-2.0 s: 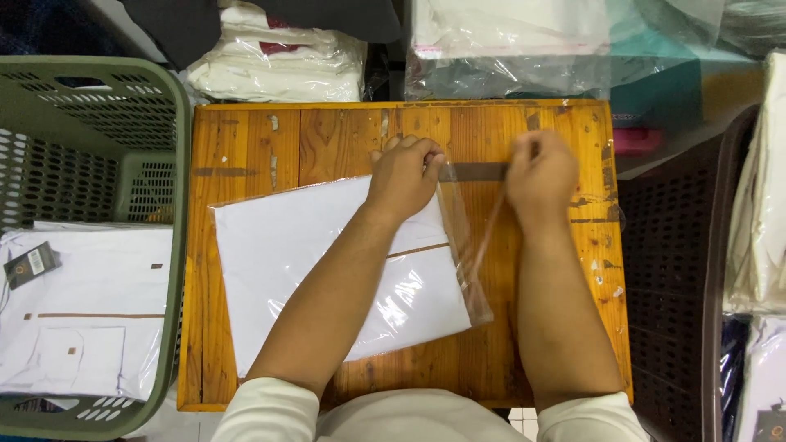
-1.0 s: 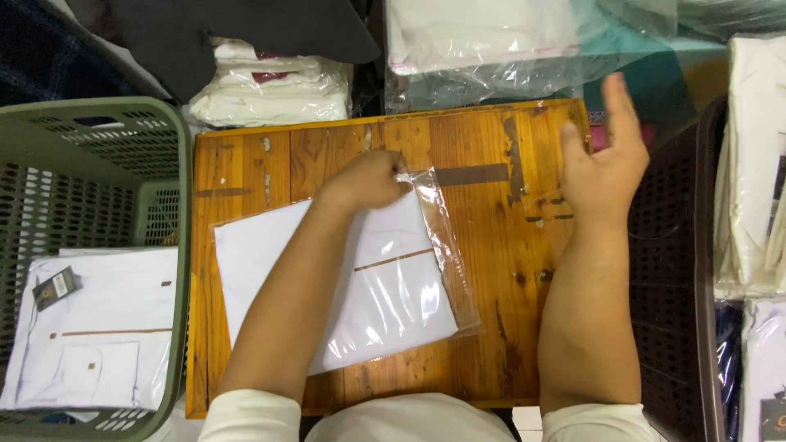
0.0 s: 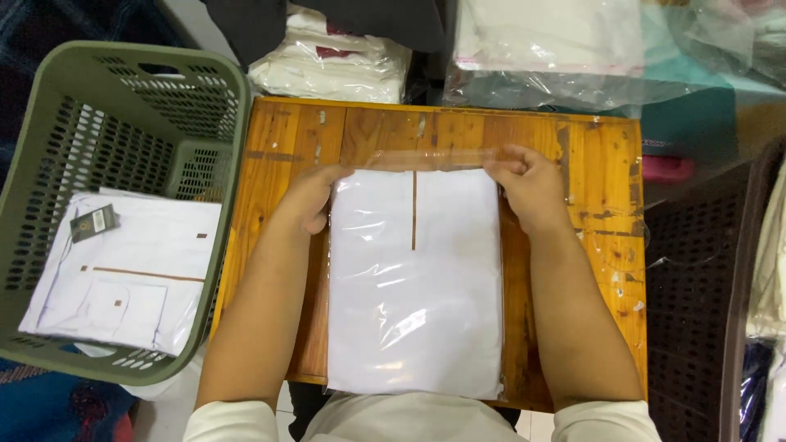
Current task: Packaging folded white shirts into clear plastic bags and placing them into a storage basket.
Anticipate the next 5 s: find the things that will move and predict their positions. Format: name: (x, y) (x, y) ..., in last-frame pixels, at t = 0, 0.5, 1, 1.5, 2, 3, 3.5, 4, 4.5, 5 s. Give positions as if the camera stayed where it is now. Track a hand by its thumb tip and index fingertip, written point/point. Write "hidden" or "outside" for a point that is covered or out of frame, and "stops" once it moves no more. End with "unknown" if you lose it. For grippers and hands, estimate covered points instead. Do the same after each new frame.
left hand: (348, 169)/(347, 175) (345, 148)/(334, 125) (434, 180)/(431, 170) (438, 169)/(436, 172) (436, 172)/(437, 172) (431, 174)/(433, 151) (423, 168)/(426, 137) (417, 165)/(421, 169) (417, 166)/(419, 168) (409, 172)/(410, 168)
right hand: (487, 165)/(507, 148) (490, 166)/(510, 137) (446, 191)/(450, 167) (438, 162)/(447, 102) (439, 163)/(447, 106) (509, 154)/(507, 141) (509, 149)/(504, 126) (451, 167)/(450, 143) (433, 173)/(430, 155) (434, 171)/(433, 166)

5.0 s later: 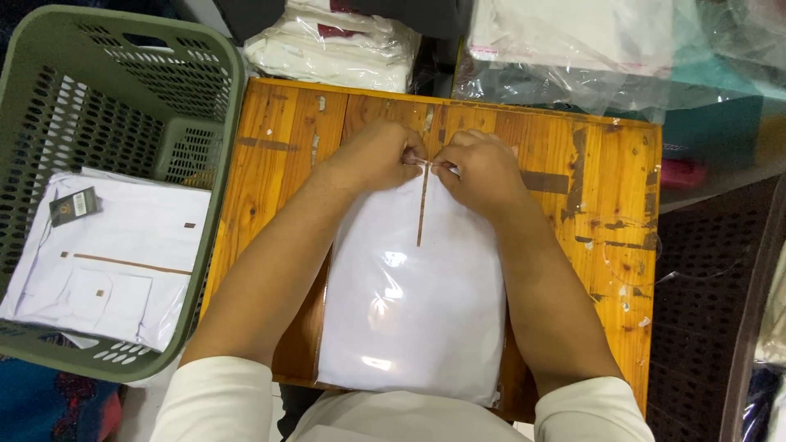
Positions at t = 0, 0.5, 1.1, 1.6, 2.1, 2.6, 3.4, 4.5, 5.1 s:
left hand: (415, 170)/(416, 165) (417, 173)/(422, 170) (417, 175)/(418, 174) (413, 177)/(415, 177) (413, 177)/(412, 176) (411, 174)/(406, 182) (388, 188)/(390, 190) (343, 184)/(339, 156) (341, 177)/(341, 172)
right hand: (440, 168)/(440, 163) (445, 173)/(442, 171) (463, 177)/(462, 172) (487, 186)/(483, 156) (490, 178)/(489, 164) (505, 176)/(496, 178) (430, 225)/(434, 180) (348, 169)/(346, 167) (352, 186)/(345, 145)

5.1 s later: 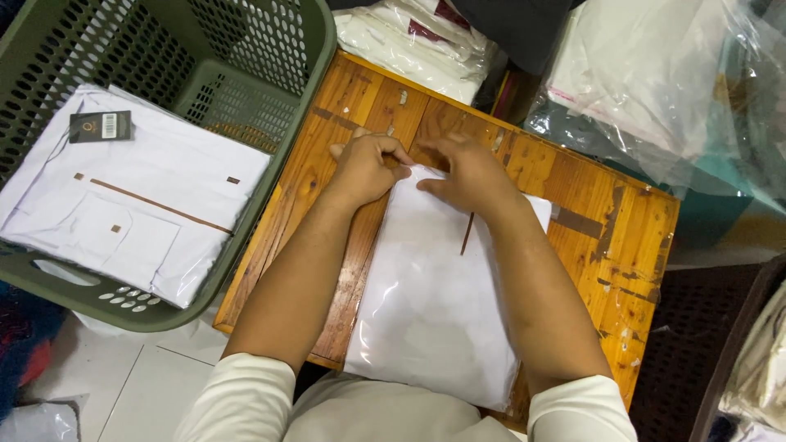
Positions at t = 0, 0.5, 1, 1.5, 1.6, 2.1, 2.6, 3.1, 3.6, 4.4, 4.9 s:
bagged white shirt with orange-lettered tag: (445, 285) (446, 284) (446, 286) (452, 292) (453, 294) (450, 296) (452, 297) (451, 304) (448, 306) (449, 296) (545, 256)
left hand: (406, 173)/(409, 168) (408, 169)/(412, 164) (406, 170)/(411, 171) (403, 186)/(405, 176) (416, 181)/(436, 156) (421, 220)/(421, 187) (398, 193)/(399, 187) (457, 235)/(470, 201) (440, 222)/(416, 179) (391, 173)/(389, 175) (405, 137)/(406, 136)
right hand: (421, 184)/(422, 144) (426, 168)/(424, 167) (450, 189)/(435, 185) (411, 224)/(417, 191) (411, 229)/(413, 190) (463, 222)/(485, 174) (453, 256)/(473, 205) (449, 263)/(471, 208) (455, 273)/(489, 215) (547, 202)/(536, 200) (704, 212)/(722, 176)

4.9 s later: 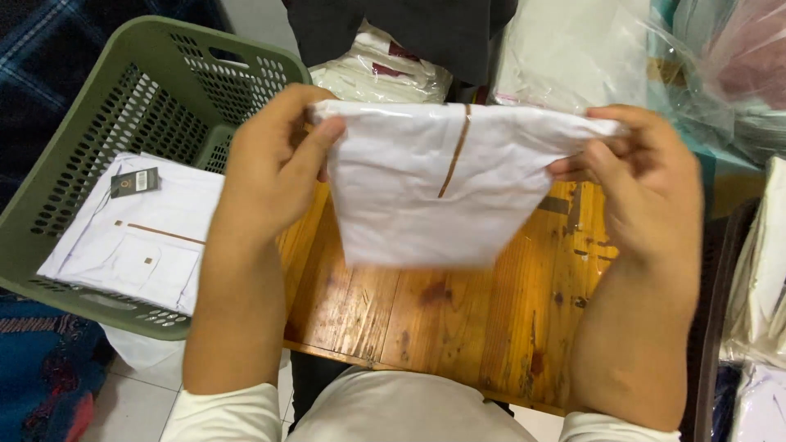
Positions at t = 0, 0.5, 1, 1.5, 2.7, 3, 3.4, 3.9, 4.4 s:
bagged white shirt with orange-lettered tag: (442, 184) (403, 208) (406, 208) (410, 210) (160, 239) (165, 241) (153, 243) (165, 235) (165, 235)
left hand: (337, 123)/(340, 124) (315, 285)/(344, 263) (338, 213)/(329, 210) (345, 220)/(334, 221) (117, 297)/(56, 293) (147, 291)/(119, 286) (135, 295)/(109, 290) (133, 288)/(80, 280) (386, 314)/(399, 299)
right hand: (583, 145)/(589, 116) (487, 258)/(505, 219) (478, 211)/(483, 212) (478, 205)/(484, 203) (213, 186)/(209, 171) (205, 186)/(204, 172) (183, 233)/(197, 175) (245, 220)/(233, 186) (396, 325)/(395, 281)

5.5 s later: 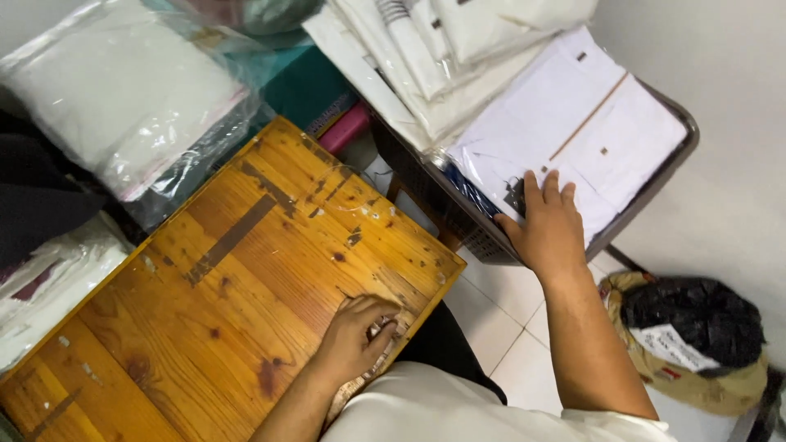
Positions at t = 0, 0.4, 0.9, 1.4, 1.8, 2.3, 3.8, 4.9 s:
folded white shirt with barcode tag: (567, 138) (585, 116) (475, 203) (299, 298) (276, 317) (230, 321) (227, 336) (210, 340)
clear plastic shirt bag: (567, 138) (585, 115) (476, 201) (302, 296) (283, 313) (240, 316) (243, 329) (232, 328)
left hand: (397, 325)/(400, 313) (393, 328)/(397, 316) (376, 329)/(375, 289) (250, 335)/(260, 326) (197, 363)/(204, 364) (123, 373)/(130, 361) (226, 335)/(199, 309) (152, 404)/(124, 382)
right hand: (497, 217)/(532, 172) (573, 183)/(570, 165) (448, 264)/(460, 235) (273, 363)/(270, 331) (338, 273)/(351, 235) (325, 283)/(323, 260) (331, 329)/(327, 331) (334, 281)/(298, 276)

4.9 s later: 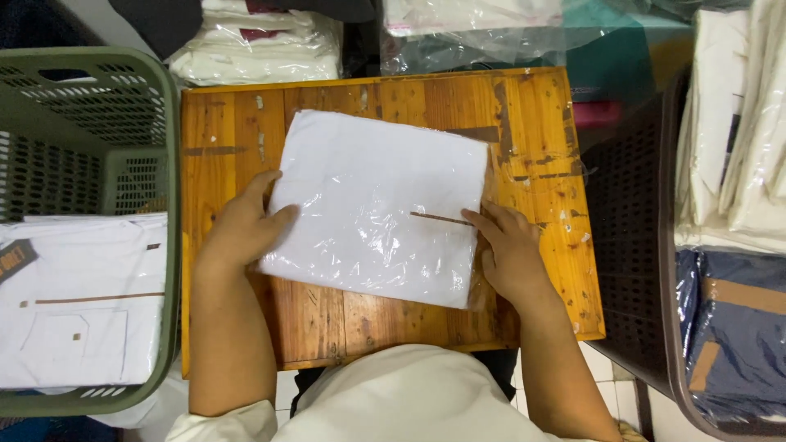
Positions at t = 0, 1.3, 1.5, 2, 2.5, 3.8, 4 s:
folded white shirt with barcode tag: (378, 209) (379, 208) (379, 205) (386, 207) (430, 210) (352, 240) (352, 240)
clear plastic shirt bag: (383, 209) (384, 208) (380, 205) (377, 207) (223, 202) (200, 350) (125, 438)
left hand: (294, 212)/(281, 175) (281, 176)/(287, 182) (286, 183)/(284, 186) (273, 178)/(280, 181) (119, 192)/(110, 184) (217, 361)/(194, 363) (124, 440)/outside
right hand: (492, 249)/(466, 218) (497, 222)/(485, 205) (478, 204)/(489, 204) (482, 206)/(495, 204) (519, 208)/(528, 206) (186, 341)/(166, 323) (160, 439)/(109, 400)

